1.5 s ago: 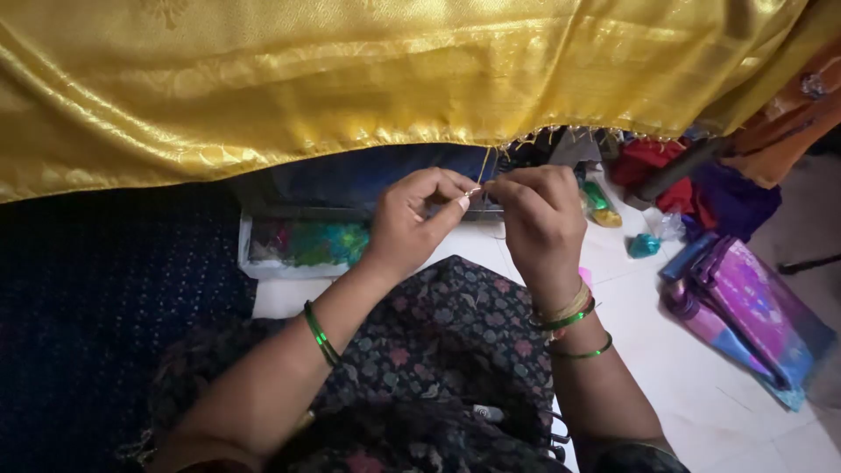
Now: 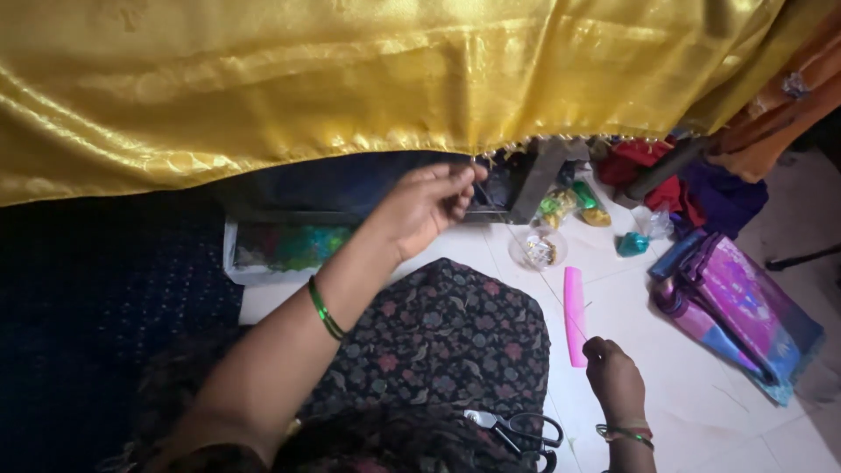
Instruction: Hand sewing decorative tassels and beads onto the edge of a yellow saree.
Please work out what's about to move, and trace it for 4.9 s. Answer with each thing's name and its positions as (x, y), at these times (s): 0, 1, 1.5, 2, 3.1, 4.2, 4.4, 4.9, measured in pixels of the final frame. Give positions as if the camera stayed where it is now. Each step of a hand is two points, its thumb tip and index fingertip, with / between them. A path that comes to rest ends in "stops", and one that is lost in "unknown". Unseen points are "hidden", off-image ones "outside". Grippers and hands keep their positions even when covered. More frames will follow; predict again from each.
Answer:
gold thread spool: hidden hidden hidden hidden (194, 291) (475, 283) (471, 285) (494, 247)
needle with gold thread: (580, 331) (542, 294) (527, 291) (508, 284) (513, 286) (605, 329) (606, 331) hidden
left hand: (465, 175)/(479, 178) (367, 429)/(391, 413) (353, 425)/(356, 421) (340, 418)/(346, 408) (196, 289)/(201, 281) (468, 281)/(477, 272) (465, 287)/(474, 279) (442, 340)/(439, 347)
right hand: (594, 350)/(586, 349) (548, 306)/(546, 302) (532, 303)/(533, 304) (526, 299)/(515, 294) (523, 293)/(521, 292) (612, 329)/(614, 325) (613, 330)/(613, 327) (543, 329)/(540, 318)

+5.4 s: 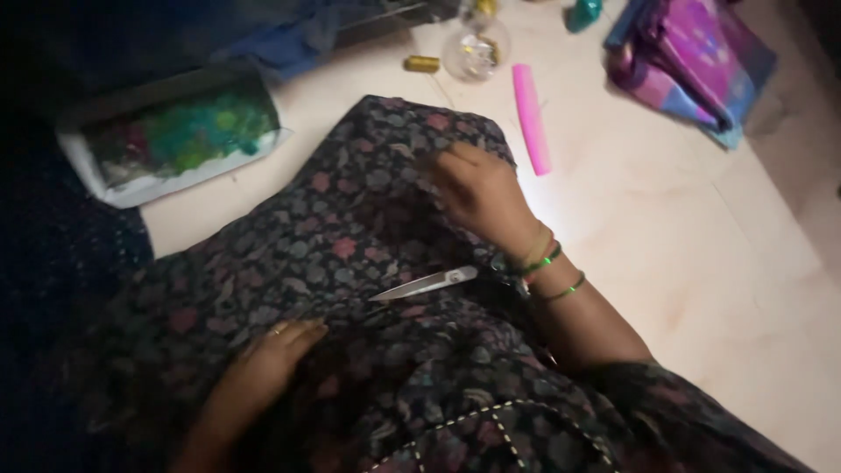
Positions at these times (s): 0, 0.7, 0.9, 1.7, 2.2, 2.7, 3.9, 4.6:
needle with gold thread: hidden hidden hidden (294, 246) (292, 222) (394, 22) (303, 12) (286, 19)
left hand: (310, 366)/(325, 326) (286, 368)/(294, 352) (287, 350)/(286, 337) (272, 249)/(254, 203) (288, 249)/(272, 186) outside (258, 9)/outside (250, 13)/outside
right hand: (432, 179)/(424, 167) (410, 172)/(406, 166) (400, 165)/(395, 160) (322, 265)/(315, 247) (319, 251)/(271, 216) outside (312, 19)/(307, 14) (295, 21)/(287, 5)

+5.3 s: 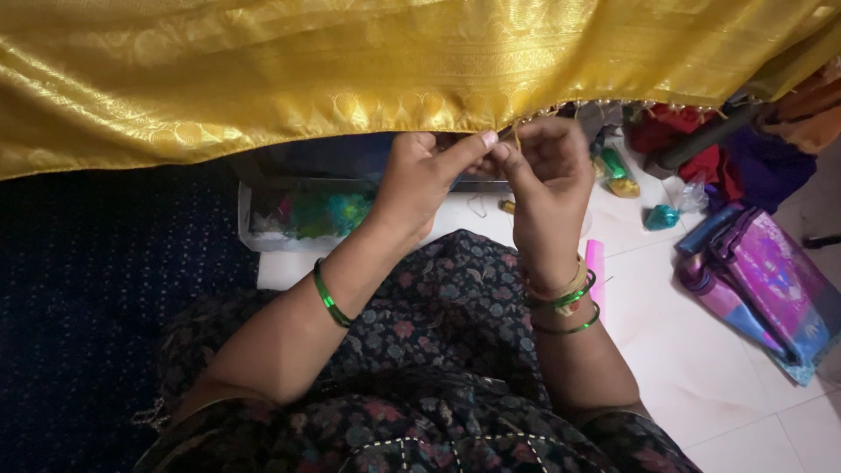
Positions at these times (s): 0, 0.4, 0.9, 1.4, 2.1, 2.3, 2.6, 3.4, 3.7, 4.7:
needle with gold thread: (497, 145) (489, 131) (685, 154) (618, 232) (542, 258) (525, 243) (501, 202) (489, 210) (485, 199) (490, 189)
left hand: (487, 139)/(491, 133) (485, 137)/(478, 112) (465, 126)/(475, 128) (469, 123)/(460, 145) (480, 190)/(476, 193) (468, 220)/(464, 222) (462, 242)/(457, 244) (475, 193)/(480, 203) (469, 202)/(472, 211) (463, 245)/(463, 255)
right hand: (502, 147)/(512, 134) (502, 134)/(504, 117) (720, 152)/(723, 155) (716, 261)/(707, 264) (541, 282)/(555, 279) (519, 262)/(530, 249) (505, 225)/(512, 223) (506, 228)/(504, 229) (517, 210)/(521, 203) (492, 195)/(490, 195)

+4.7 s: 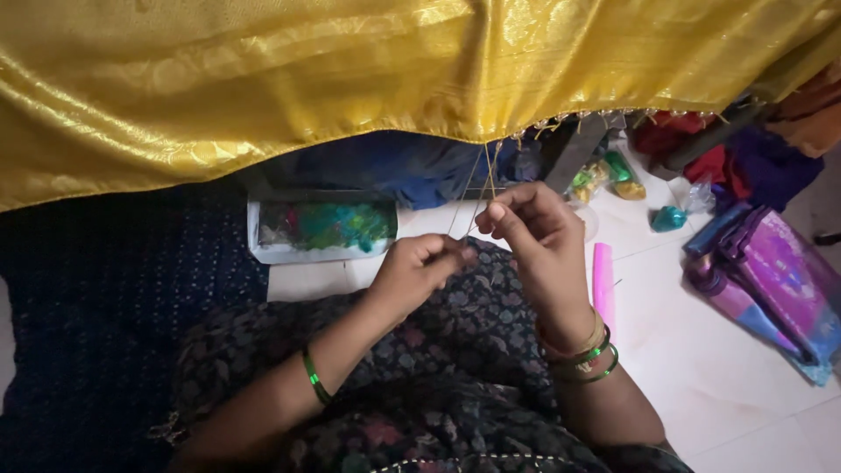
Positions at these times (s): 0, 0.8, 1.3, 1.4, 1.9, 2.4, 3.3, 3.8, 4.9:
needle with gold thread: (494, 201) (529, 329) (510, 362) (507, 365) (517, 266) (497, 145) (486, 158) (486, 195) (671, 264)
yellow saree: (394, 68) (394, 68) (450, 72) (441, 72) (396, 55) (377, 45) (375, 51) stops
left hand: (468, 256)/(468, 266) (480, 198)/(482, 186) (506, 159)/(509, 146) (501, 159)/(503, 144) (477, 137)/(479, 141) (479, 146)/(480, 145) (468, 153)/(477, 157) (474, 197)/(481, 199) (453, 191)/(460, 197)
right hand: (495, 208)/(494, 208) (544, 352)/(540, 335) (516, 408)/(522, 395) (513, 410)/(522, 402) (526, 288)/(531, 269) (501, 152)/(512, 147) (497, 177)/(492, 172) (515, 175)/(538, 168) (714, 282)/(711, 280)

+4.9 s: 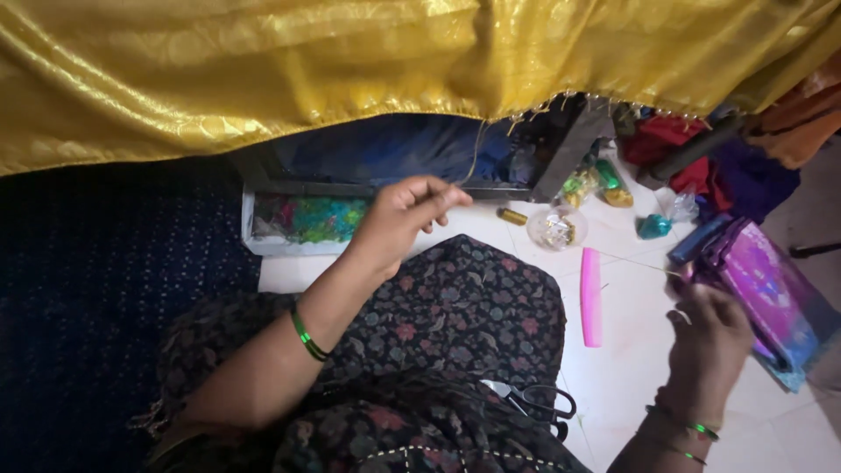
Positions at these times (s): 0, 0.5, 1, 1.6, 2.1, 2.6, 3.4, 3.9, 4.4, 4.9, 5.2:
needle with gold thread: (661, 271) (645, 251) (624, 225) (518, 134) (518, 136) (518, 134) (506, 136) (509, 153) (507, 168) (581, 312) (519, 184)
yellow saree: (394, 60) (391, 54) (391, 51) (376, 45) (382, 50) (388, 48) (392, 44) (421, 45) (424, 49) (412, 46) (439, 50)
left hand: (452, 196)/(459, 202) (494, 145)/(492, 124) (502, 144)/(501, 137) (506, 147)/(501, 134) (508, 152)/(507, 139) (510, 151)/(510, 137) (495, 151)/(506, 134) (495, 146)/(504, 137) (491, 145)/(499, 135) (485, 143)/(491, 136) (501, 151)/(505, 143)

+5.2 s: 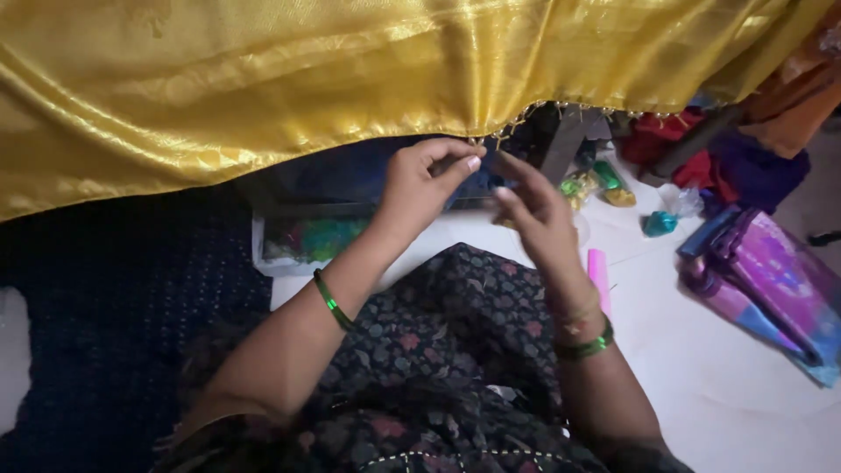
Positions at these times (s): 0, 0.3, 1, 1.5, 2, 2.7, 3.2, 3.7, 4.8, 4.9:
needle with gold thread: (498, 189) (457, 212) (480, 171) (447, 155) (441, 145) (486, 165) (487, 167) (464, 161) stops
yellow saree: (394, 72) (378, 71) (384, 72) (366, 71) (357, 77) (387, 81) (397, 79) (398, 81) (383, 80) (385, 80)
left hand: (475, 160)/(478, 151) (460, 156)/(468, 154) (475, 167)/(482, 150) (453, 171)/(448, 162) (444, 161)/(434, 153) (462, 170)/(464, 171) (458, 167)/(459, 168) (461, 176)/(458, 164) (455, 171)/(449, 170) (458, 172)/(454, 173)
right hand: (500, 192)/(501, 161) (466, 214)/(464, 209) (483, 176)/(483, 167) (473, 160)/(451, 114) (466, 158)/(450, 143) (504, 165)/(502, 165) (507, 175)/(507, 171) (487, 169)/(477, 156) (485, 165)/(481, 154) (481, 174)/(479, 158)

